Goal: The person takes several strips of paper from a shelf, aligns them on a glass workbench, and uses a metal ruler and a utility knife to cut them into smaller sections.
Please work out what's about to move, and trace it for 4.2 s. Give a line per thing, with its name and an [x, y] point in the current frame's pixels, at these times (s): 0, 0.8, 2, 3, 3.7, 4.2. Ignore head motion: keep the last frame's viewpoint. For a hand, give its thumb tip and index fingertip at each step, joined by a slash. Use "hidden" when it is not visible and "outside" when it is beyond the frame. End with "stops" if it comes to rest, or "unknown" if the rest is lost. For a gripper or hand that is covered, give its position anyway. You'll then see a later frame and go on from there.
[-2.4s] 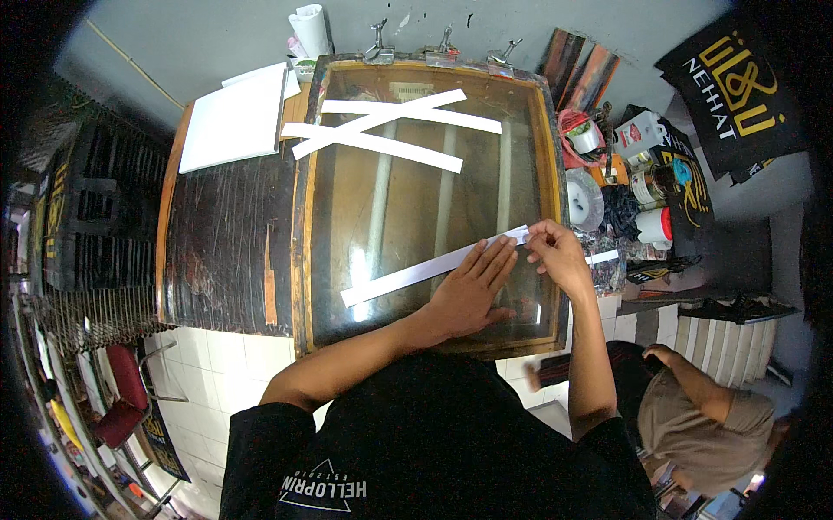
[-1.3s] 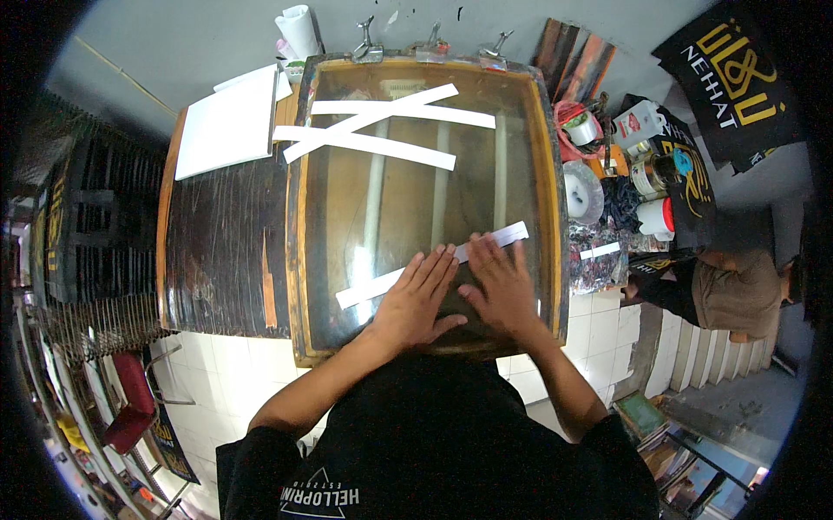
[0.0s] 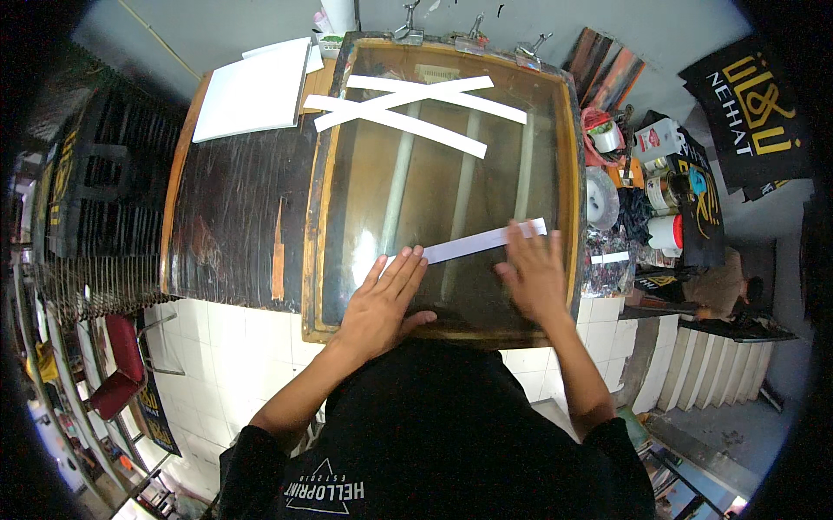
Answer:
left hand: [433, 317]/[421, 261] [380, 323]/[352, 271] [360, 311]/[343, 265] [318, 249]/[283, 225] [269, 260]/[248, 252] [252, 243]/[257, 262]
right hand: [500, 266]/[509, 229] [446, 291]/[453, 246] [467, 280]/[479, 238] [453, 247]/[464, 217] [622, 160]/[622, 160] [620, 121]/[632, 129]

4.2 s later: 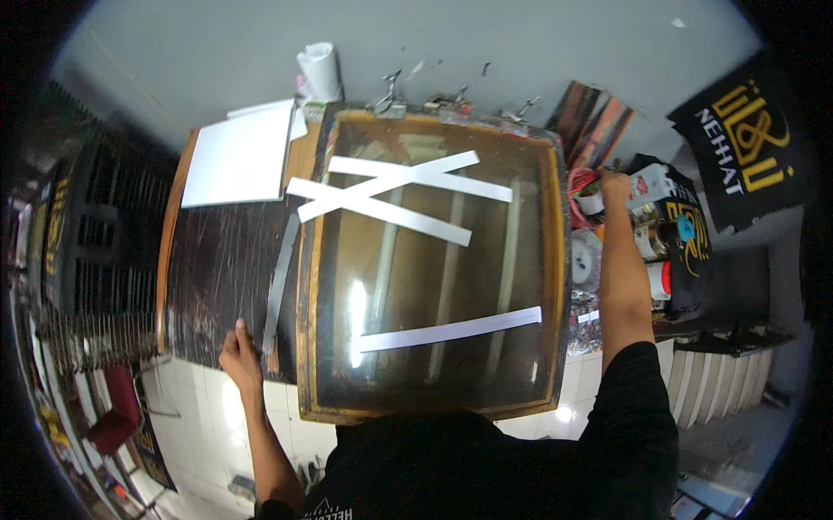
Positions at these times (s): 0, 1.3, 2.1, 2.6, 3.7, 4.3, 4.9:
long white paper strip: [450, 331] [424, 327] [424, 330] [429, 331] [429, 331] [431, 315] [431, 299]
metal ruler: [280, 282] [280, 282] [276, 274] [266, 294] [608, 324] [573, 331] [457, 317]
left hand: [241, 325]/[248, 341] [425, 371]/[404, 322] [269, 319]/[253, 307] [272, 320]/[262, 315] [229, 410]/[225, 419] [446, 358]/[427, 316] [457, 330]/[436, 285]
right hand: [598, 169]/[610, 174] [449, 310]/[458, 274] [449, 342]/[452, 312] [524, 330]/[530, 314] [579, 362]/[570, 351] [557, 370]/[558, 365] [465, 373]/[484, 351]

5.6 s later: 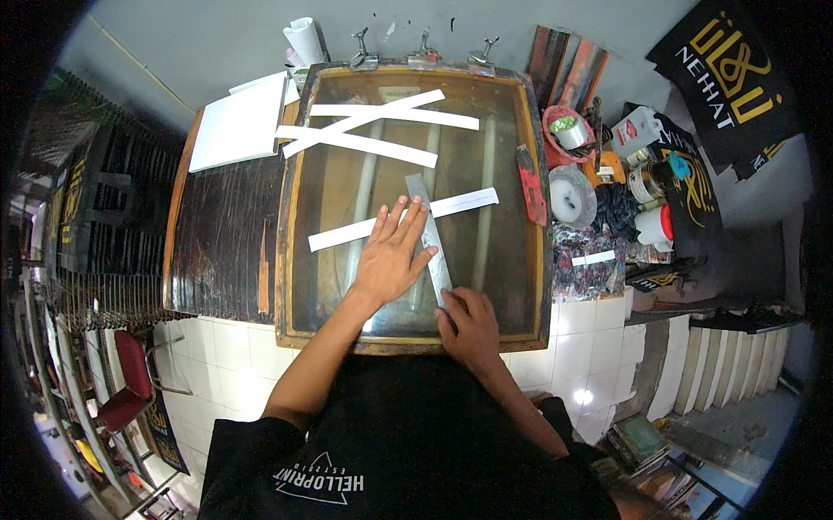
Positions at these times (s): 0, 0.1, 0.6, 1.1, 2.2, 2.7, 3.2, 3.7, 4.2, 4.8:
metal ruler: [432, 252] [432, 254] [432, 256] [431, 257] [434, 268] [434, 269] [434, 268] [435, 269] [434, 269] [427, 258]
red utility knife: [531, 187] [531, 187] [531, 187] [531, 187] [525, 179] [525, 223] [489, 256] [451, 243] [443, 234] [436, 232]
right hand: [441, 313]/[444, 293] [439, 317]/[442, 297] [443, 318]/[444, 298] [440, 319]/[442, 297] [514, 188]/[533, 170] [527, 206]/[520, 195] [484, 257]/[478, 232] [450, 249]/[442, 243] [441, 245]/[448, 219] [428, 260]/[444, 227]

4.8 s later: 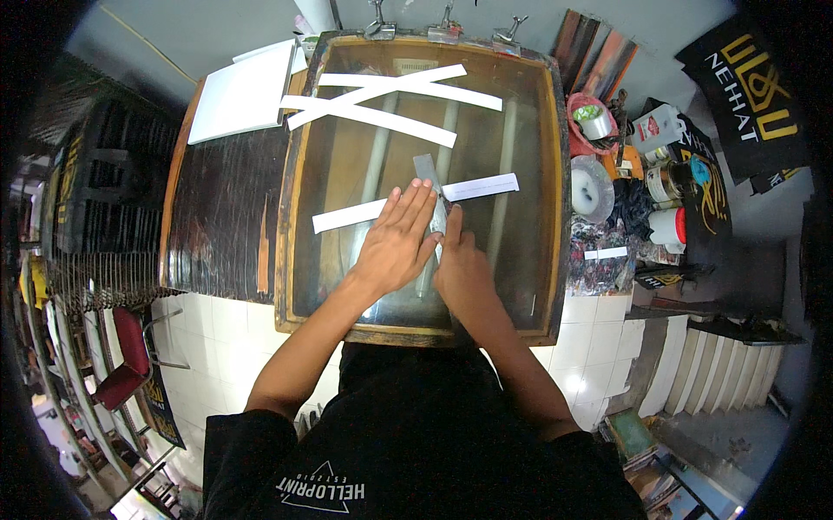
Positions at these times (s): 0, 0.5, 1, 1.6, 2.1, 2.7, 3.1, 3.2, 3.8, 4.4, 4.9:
long white paper strip: [415, 201] [414, 204] [367, 211] [350, 216] stops
short white paper strip: hidden hidden [487, 204] [487, 204] [487, 204] [450, 243] stops
metal ruler: [439, 243] [441, 246] [445, 247] [457, 254] [542, 290] [506, 219] [508, 220] [508, 220] [488, 210] [497, 207] [445, 243]
red utility knife: [450, 216] [454, 239] [490, 304] [513, 307] [566, 358] [539, 255] [548, 197] [543, 195] [546, 209] stops
left hand: [434, 237]/[431, 193] [435, 236]/[431, 194] [434, 231]/[426, 187] [382, 222]/[381, 190] [457, 226]/[462, 202] [420, 287]/[420, 264] [407, 300]/[414, 274] [413, 303]/[419, 275] [430, 313]/[432, 280] [414, 309]/[420, 279] [426, 319]/[428, 281]
right hand: [439, 245]/[458, 211] [448, 266]/[462, 231] [463, 315]/[494, 301] [498, 323]/[517, 312] [539, 362]/[545, 352] [523, 263]/[531, 261] [535, 199]/[555, 192] [526, 205]/[545, 197] [500, 234]/[517, 223] [503, 236]/[512, 227] [454, 255]/[465, 253]

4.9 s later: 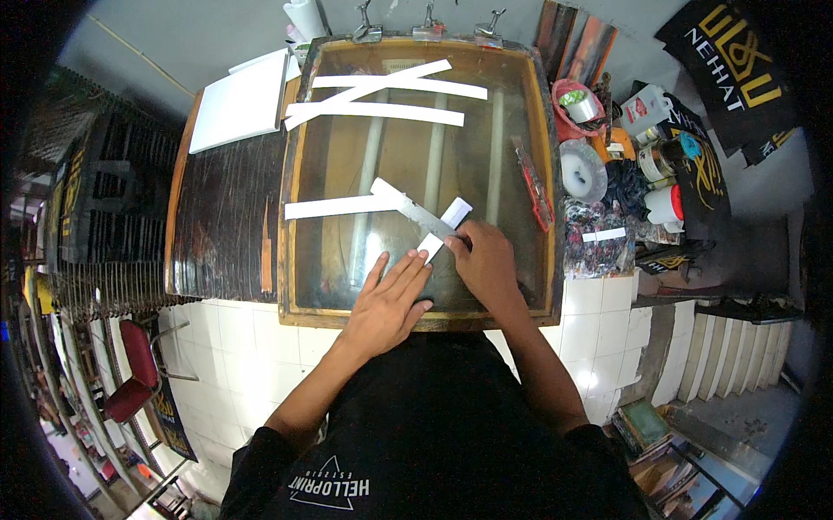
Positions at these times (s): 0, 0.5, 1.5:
metal ruler: [441, 229] [463, 190] [451, 270]
left hand: [427, 303]/[427, 265] [429, 303]/[428, 268] [460, 205]/[459, 138]
right hand: [451, 240]/[462, 238] [472, 202]/[483, 201] [435, 278]/[431, 253]

